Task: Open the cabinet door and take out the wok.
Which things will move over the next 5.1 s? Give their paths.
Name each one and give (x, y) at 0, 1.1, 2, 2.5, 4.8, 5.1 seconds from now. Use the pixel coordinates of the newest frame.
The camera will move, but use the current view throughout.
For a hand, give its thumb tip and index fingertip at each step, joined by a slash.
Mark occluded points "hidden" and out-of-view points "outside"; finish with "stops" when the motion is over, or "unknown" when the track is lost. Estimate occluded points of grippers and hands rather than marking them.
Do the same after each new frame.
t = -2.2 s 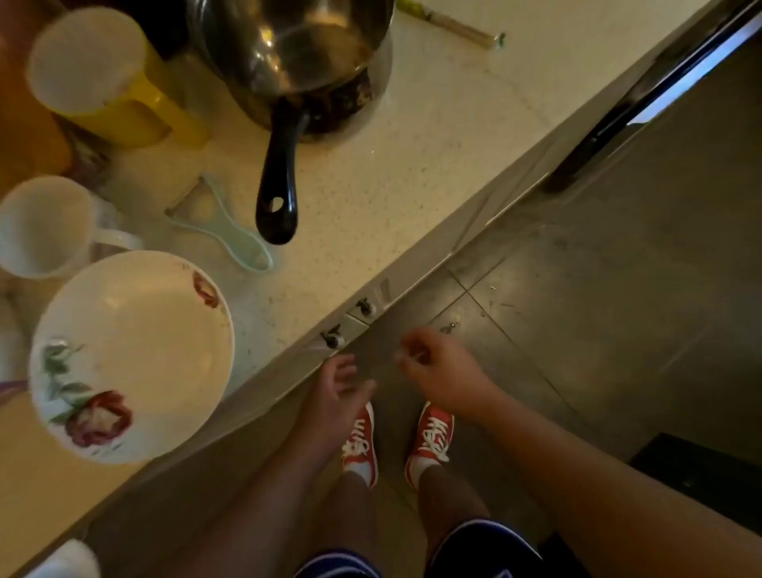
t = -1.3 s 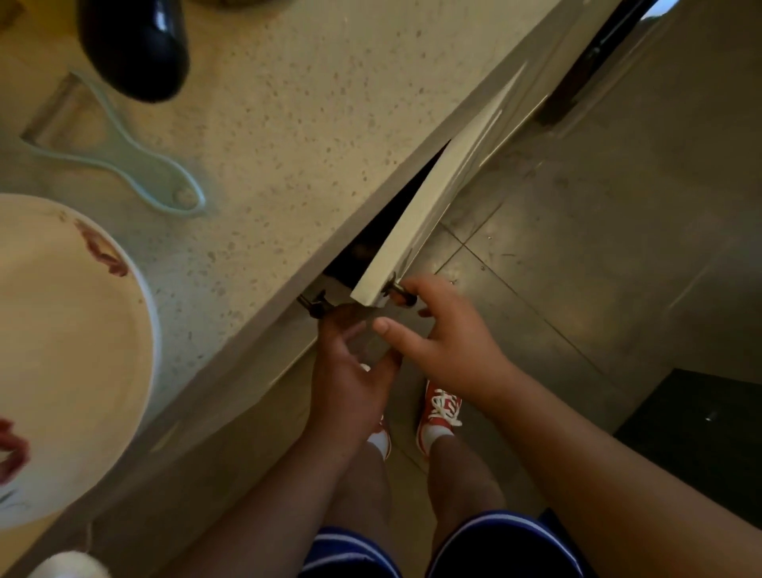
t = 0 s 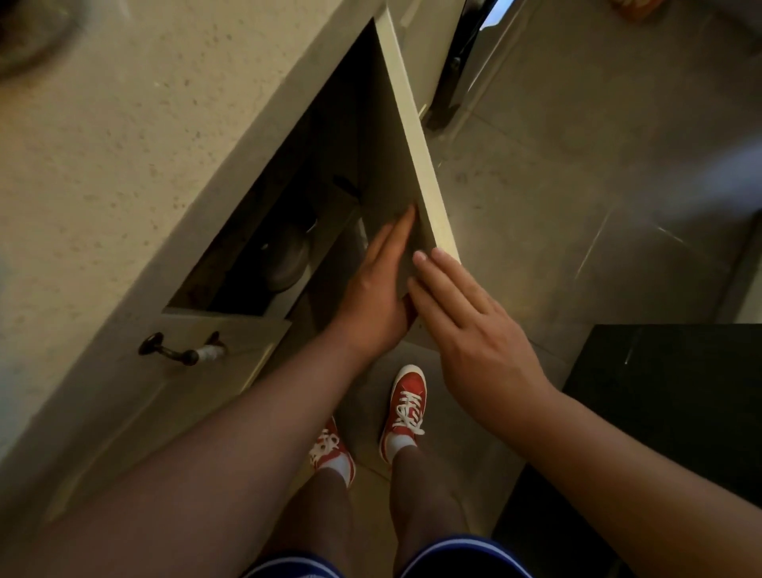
cream cabinet door: (399, 179) (459, 141) (443, 162) stops
cream cabinet door: (161, 399) (161, 399) (80, 488) (85, 554) outside outside
left hand: (421, 276)/(412, 202) (523, 203)/(517, 147) (235, 353)/(219, 325) (259, 442)/(200, 402) outside (282, 506)/(286, 498)
right hand: (445, 324)/(417, 283) (603, 182)/(618, 153) (204, 342)/(190, 315) (279, 391)/(258, 381) outside (250, 445)/(242, 428)

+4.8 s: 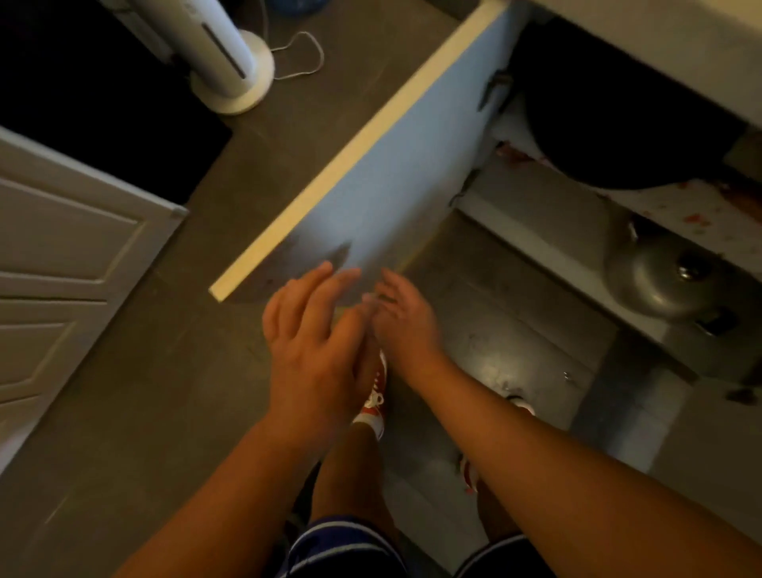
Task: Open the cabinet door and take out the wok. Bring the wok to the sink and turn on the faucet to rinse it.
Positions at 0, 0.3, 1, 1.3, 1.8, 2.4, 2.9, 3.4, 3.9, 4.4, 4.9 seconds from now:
black wok with wooden handle: (619, 113) (619, 113) (581, 130) (595, 136) (602, 136) (617, 176) (653, 313) outside hidden hidden hidden
left hand: (360, 311)/(360, 303) (550, 331)/(545, 332) (759, 224)/(730, 239) (721, 215)/(702, 226) (662, 221)/(666, 225) (629, 299)/(637, 312) (615, 483)/(624, 517) outside unknown
right hand: (366, 301)/(379, 274) (605, 299)/(608, 287) outside (734, 288)/(755, 273) (627, 263)/(628, 256) (589, 347)/(591, 350) (553, 530)/(549, 527) outside unknown

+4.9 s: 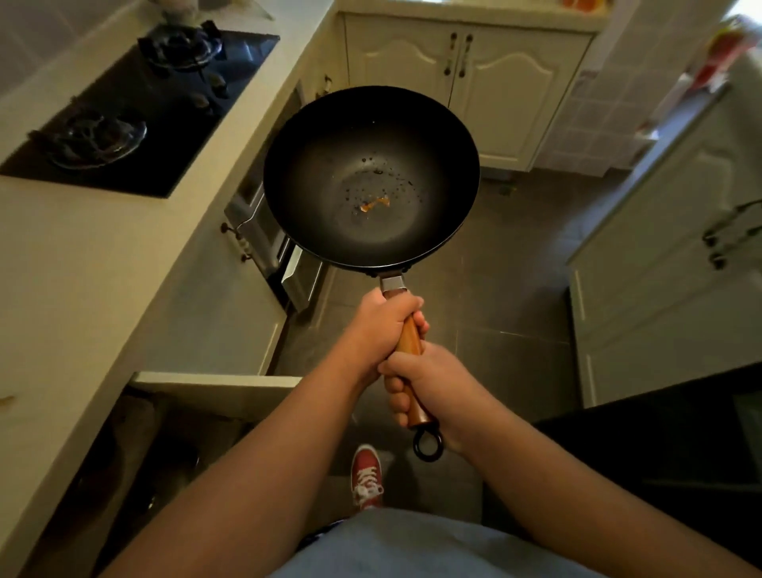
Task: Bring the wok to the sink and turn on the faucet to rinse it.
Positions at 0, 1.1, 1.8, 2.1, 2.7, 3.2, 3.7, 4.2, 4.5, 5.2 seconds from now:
black wok with wooden handle: (371, 179) (462, 20) outside outside outside outside outside outside outside outside
left hand: (422, 302)/(420, 306) (487, 104)/(487, 106) (454, 27)/(456, 27) outside outside outside outside outside outside outside
right hand: (376, 368)/(375, 363) (474, 122)/(481, 114) (438, 34)/(440, 27) (435, 3)/(437, 2) outside outside outside outside outside outside

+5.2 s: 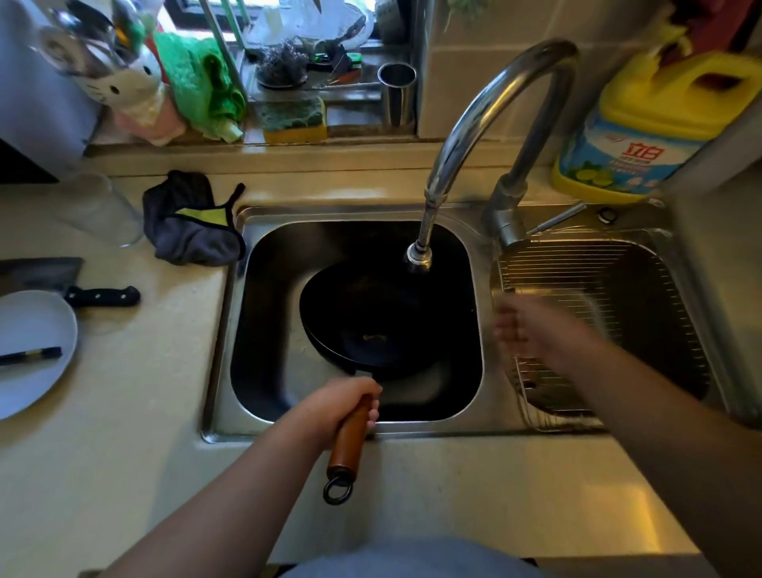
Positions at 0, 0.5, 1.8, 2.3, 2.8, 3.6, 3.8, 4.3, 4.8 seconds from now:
black wok with wooden handle: (374, 317) (378, 319) (381, 320) (374, 341) (359, 322) (381, 306) (377, 299) (403, 345) (416, 325)
left hand: (384, 394)/(381, 403) (373, 403)/(375, 408) (395, 392)/(398, 397) (425, 395)/(427, 410) (446, 420)/(443, 409) (481, 395)/(468, 384) (480, 378)/(464, 371) (481, 385)/(482, 395) (497, 391)/(500, 390)
right hand: (494, 296)/(490, 313) (546, 213)/(545, 219) (420, 394)/(423, 433) (409, 449)/(402, 440) (460, 498)/(458, 487) (500, 476)/(487, 463) (510, 463)/(503, 450) (520, 462)/(505, 459) (527, 479)/(520, 470)

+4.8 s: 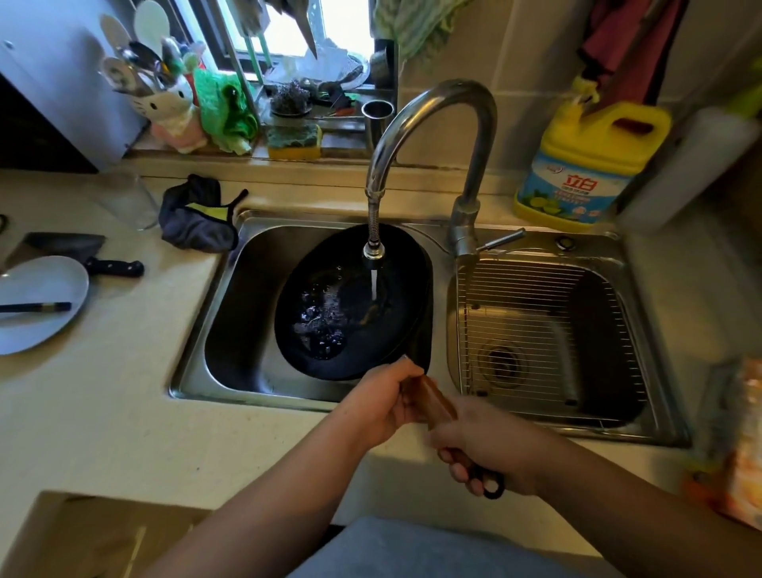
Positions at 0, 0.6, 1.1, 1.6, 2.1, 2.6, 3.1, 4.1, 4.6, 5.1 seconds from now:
black wok with wooden handle: (354, 303) (309, 273) (297, 251) (270, 278) (284, 301) (321, 320) (345, 309) (362, 275) (347, 322) (348, 337)
left hand: (422, 371)/(427, 373) (414, 362)/(406, 356) (378, 344)/(364, 344) (365, 351)/(354, 367) (366, 355)/(365, 357) (397, 330)/(403, 338) (417, 311)/(412, 323) (400, 308)/(396, 313) (379, 359)/(376, 372) (389, 403)/(384, 404)
right hand: (426, 441)/(423, 435) (432, 429)/(418, 408) (396, 415)/(387, 409) (388, 442)/(373, 438) (369, 418)/(366, 415) (413, 376)/(414, 382) (415, 353)/(411, 359) (378, 299)/(366, 308) (350, 396)/(342, 404) (369, 462)/(370, 455)

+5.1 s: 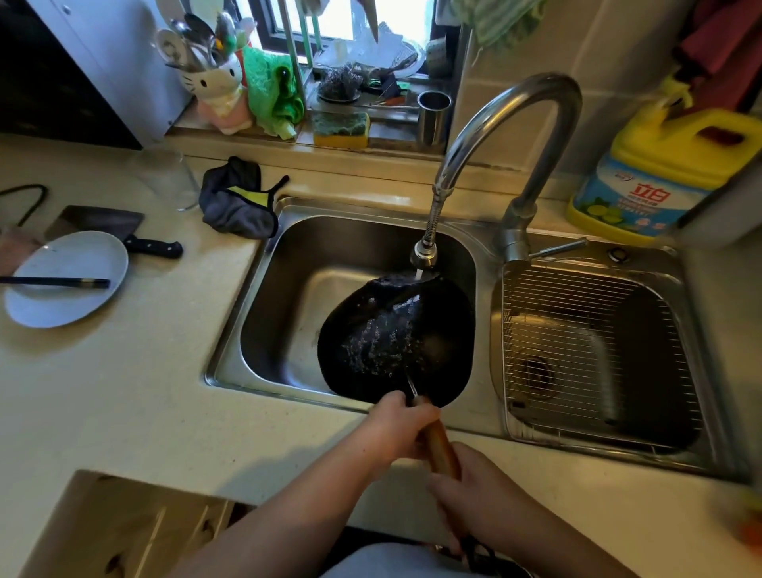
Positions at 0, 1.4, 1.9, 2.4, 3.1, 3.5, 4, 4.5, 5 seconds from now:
black wok with wooden handle: (395, 338) (430, 296) (433, 288) (360, 303) (349, 320) (352, 319) (349, 316) (325, 321) (299, 293)
right hand: (419, 473)/(418, 465) (416, 327)/(387, 330) (416, 314)/(379, 326) (343, 355)/(321, 381) (570, 246)/(564, 248) (573, 233)/(563, 239) (402, 373)/(404, 402) (318, 432)/(324, 428) (290, 519)/(301, 502)

